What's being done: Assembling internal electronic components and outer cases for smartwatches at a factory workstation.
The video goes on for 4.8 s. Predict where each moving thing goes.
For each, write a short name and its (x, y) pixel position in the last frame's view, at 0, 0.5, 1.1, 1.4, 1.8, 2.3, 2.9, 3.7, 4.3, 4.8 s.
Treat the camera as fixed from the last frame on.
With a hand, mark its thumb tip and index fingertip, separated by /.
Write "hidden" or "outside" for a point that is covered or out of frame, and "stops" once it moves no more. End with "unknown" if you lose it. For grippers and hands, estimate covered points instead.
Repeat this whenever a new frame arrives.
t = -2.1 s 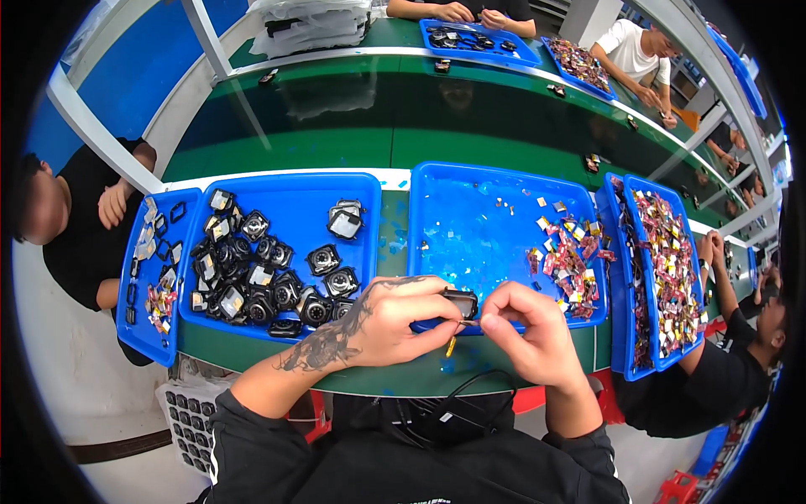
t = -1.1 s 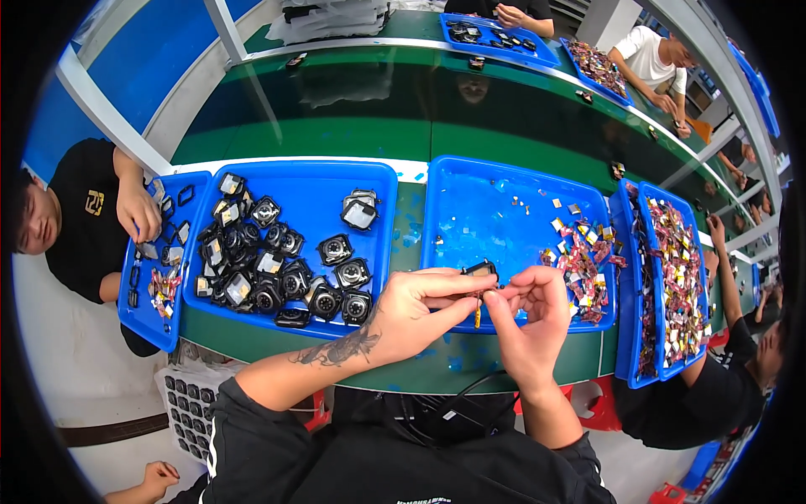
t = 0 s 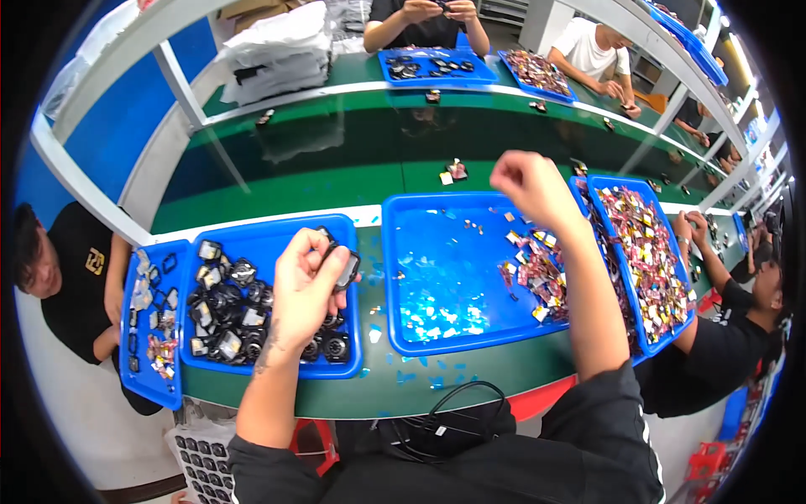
black smartwatch case: (340, 266) (383, 282) (407, 302) (394, 295) (415, 308) (410, 290) (407, 289) (403, 287) (417, 303) (434, 323)
red circuit board with battery: hidden (507, 279) (430, 319) (414, 308) (424, 332) (405, 314) (404, 317) (410, 317) (431, 327) (444, 318)
left hand: (346, 250)/(334, 260) (393, 289)/(396, 259) (441, 331)/(441, 321) (433, 316)/(438, 306) (443, 325)/(452, 326) (422, 307)/(427, 266) (424, 312)/(432, 270) (417, 304)/(423, 260) (427, 325)/(436, 302) (441, 332)/(451, 324)
right hand: (500, 180)/(502, 178) (518, 297)/(523, 293) (448, 316)/(451, 307) (451, 317)/(454, 315) (456, 319)/(447, 300) (431, 311)/(429, 299) (433, 301)/(432, 291) (445, 315)/(461, 289) (449, 326)/(447, 313) (457, 327)/(460, 309)

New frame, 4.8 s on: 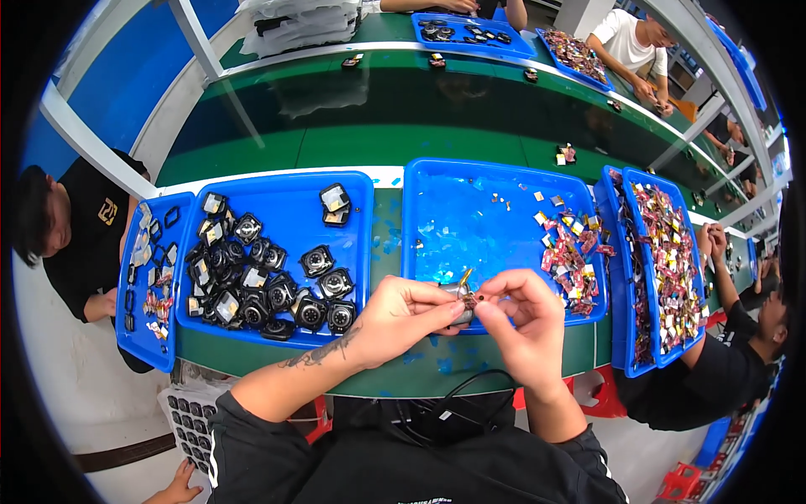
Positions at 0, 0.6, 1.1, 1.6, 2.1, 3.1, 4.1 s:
black smartwatch case: (456, 302) (440, 285) (396, 275) (478, 144) (498, 150) stops
black smartwatch case: (334, 198) (334, 198) (334, 198) (340, 212) (359, 229) (431, 267) (426, 253)
red circuit board with battery: (469, 299) (461, 286) (417, 275) (479, 137) (497, 145) stops
left hand: (457, 311)/(469, 303) (455, 304)/(461, 258) (450, 289)/(445, 230) (324, 229)/(335, 198) (369, 218)/(368, 201) (455, 301)/(450, 288) (432, 260)/(444, 222)
right hand: (477, 307)/(482, 288) (471, 299)/(489, 266) (464, 277)/(474, 228) (474, 150)/(481, 126) (564, 181)/(563, 179) (453, 280)/(459, 277) (485, 277)/(489, 266)

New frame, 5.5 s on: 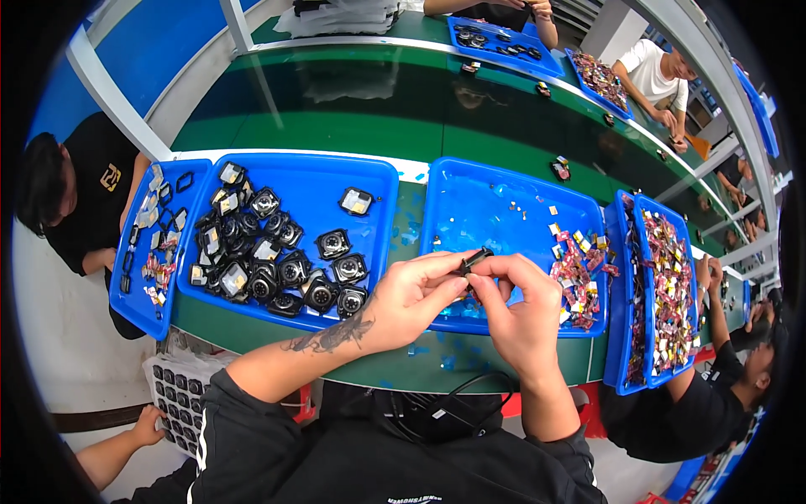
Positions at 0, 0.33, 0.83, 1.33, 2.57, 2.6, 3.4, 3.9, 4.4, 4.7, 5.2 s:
black smartwatch case: (474, 261) (490, 270) (483, 276) (483, 289) (464, 262) (469, 248) (530, 148) stops
black smartwatch case: (356, 202) (356, 202) (356, 202) (356, 202) (356, 202) (356, 202) (375, 208) (425, 231) (416, 224) (447, 231) (456, 260)
red circuit board with battery: (471, 285) (482, 290) (496, 299) (490, 302) (460, 277) (459, 263) (527, 144) stops
red circuit board with battery: hidden hidden hidden hidden hidden hidden hidden (557, 239) (538, 238) (521, 253) (476, 292)
left hand: (462, 284)/(479, 254) (463, 285)/(481, 260) (459, 291)/(481, 277) (466, 297)/(477, 291) (454, 261)/(468, 217) (447, 249)/(461, 207) (385, 205)/(374, 198) (424, 240)/(435, 203) (425, 242)/(440, 223) (461, 255)/(475, 234) (463, 305)/(466, 294)
right hand: (477, 278)/(481, 270) (487, 277)/(504, 277) (491, 300)/(496, 288) (495, 300)/(499, 289) (486, 267)/(504, 231) (488, 260)/(505, 223) (561, 159)/(560, 154) (567, 241)/(571, 235) (543, 256)/(543, 246) (589, 244)/(584, 238) (484, 286)/(490, 267)

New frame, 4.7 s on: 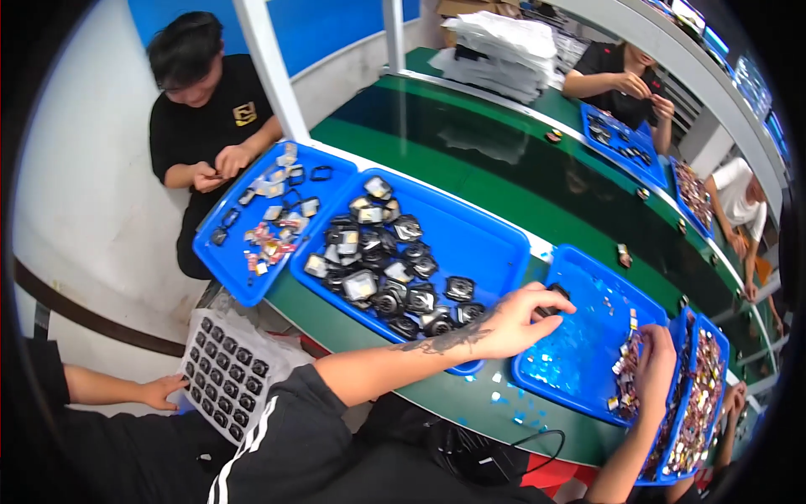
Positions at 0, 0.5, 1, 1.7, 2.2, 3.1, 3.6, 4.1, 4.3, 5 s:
black smartwatch case: (552, 301) (554, 327) (557, 332) (564, 327) (572, 333) (570, 321) (566, 352) (555, 368) (557, 368) (560, 348)
red circuit board with battery: (594, 333) (561, 356) (554, 368) (557, 343) (560, 366) (555, 349) (562, 375) (563, 380) (563, 378) (555, 366)
left hand: (557, 323)/(571, 309) (547, 364)/(550, 356) (550, 362)/(553, 355) (550, 338)/(567, 304) (557, 352)/(572, 324) (551, 326)/(564, 298) (546, 373)/(563, 362) (536, 371)/(544, 363) (534, 372)/(546, 364) (549, 370)/(560, 355)
right hand: (648, 337)/(645, 331) (570, 353)/(579, 338) (573, 340)/(570, 345) (562, 348)/(566, 339) (567, 347)/(573, 340) (545, 374)/(567, 356) (572, 375)/(570, 367) (572, 371)/(568, 370) (570, 371)/(570, 371) (563, 371)/(581, 359)

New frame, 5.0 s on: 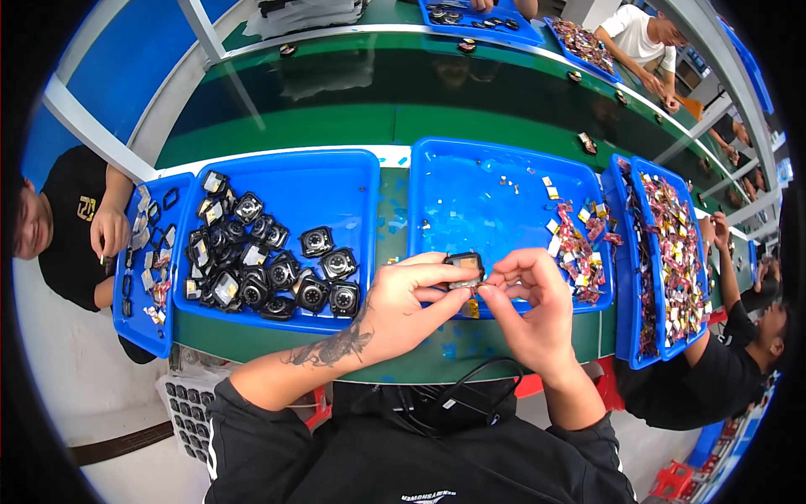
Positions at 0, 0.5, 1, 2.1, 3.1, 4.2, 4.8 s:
black smartwatch case: (463, 267) (468, 265) (464, 268) (463, 270) (480, 128) (535, 135) (535, 135)
black smartwatch case: (316, 242) (316, 242) (316, 242) (316, 242) (314, 245) (394, 225) (422, 245)
red circuit board with battery: (470, 289) (469, 290) (462, 292) (461, 289) (474, 130) (534, 134) (534, 134)
red circuit board with battery: hidden hidden hidden hidden hidden (453, 251) (452, 268)
left hand: (464, 295)/(473, 273) (462, 287)/(475, 249) (456, 284)/(446, 234) (449, 275)/(457, 252) (318, 255)/(313, 235) (393, 207)/(403, 194) (452, 263)/(449, 252)
right hand: (482, 291)/(498, 270) (481, 281)/(500, 270) (476, 280)/(487, 241) (478, 285)/(484, 234) (478, 129)/(489, 114) (462, 216)/(474, 223) (459, 240)/(470, 237)

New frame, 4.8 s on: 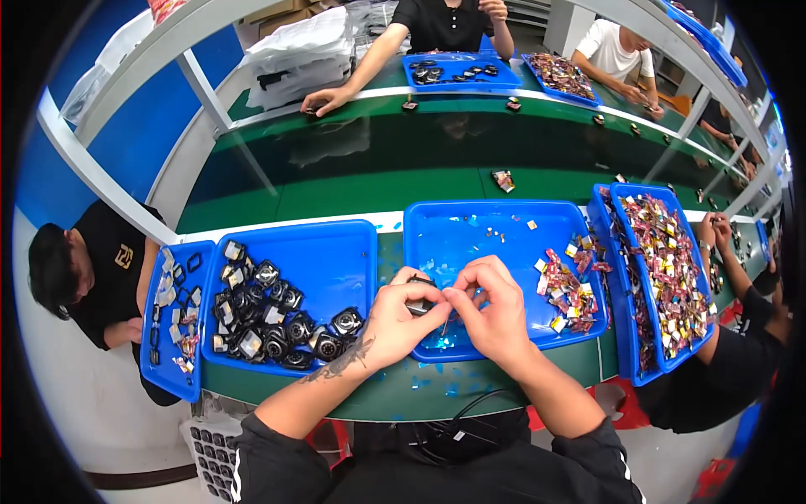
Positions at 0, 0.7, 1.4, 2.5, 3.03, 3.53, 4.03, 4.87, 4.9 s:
black smartwatch case: (419, 297) (439, 321) (410, 290) hidden hidden hidden (451, 282) (449, 295) (450, 295)
red circuit board with battery: (447, 315) (429, 326) (439, 325) hidden hidden hidden (462, 310) (452, 317) (453, 318)
left hand: (448, 311)/(445, 302) (426, 305)/(436, 298) (404, 284)/(401, 272) (401, 296)/(398, 285) (409, 296)/(414, 278) (412, 284)/(425, 273) (443, 301)/(450, 273) (443, 314)/(453, 285) (443, 314)/(454, 285)
right hand: (451, 290)/(460, 287) (441, 295)/(445, 294) (442, 318)/(442, 311) (436, 319)/(429, 315) (433, 302)/(433, 297) (426, 290)/(425, 284) (459, 302)/(462, 293) (453, 309)/(461, 304) (454, 310)/(463, 305)

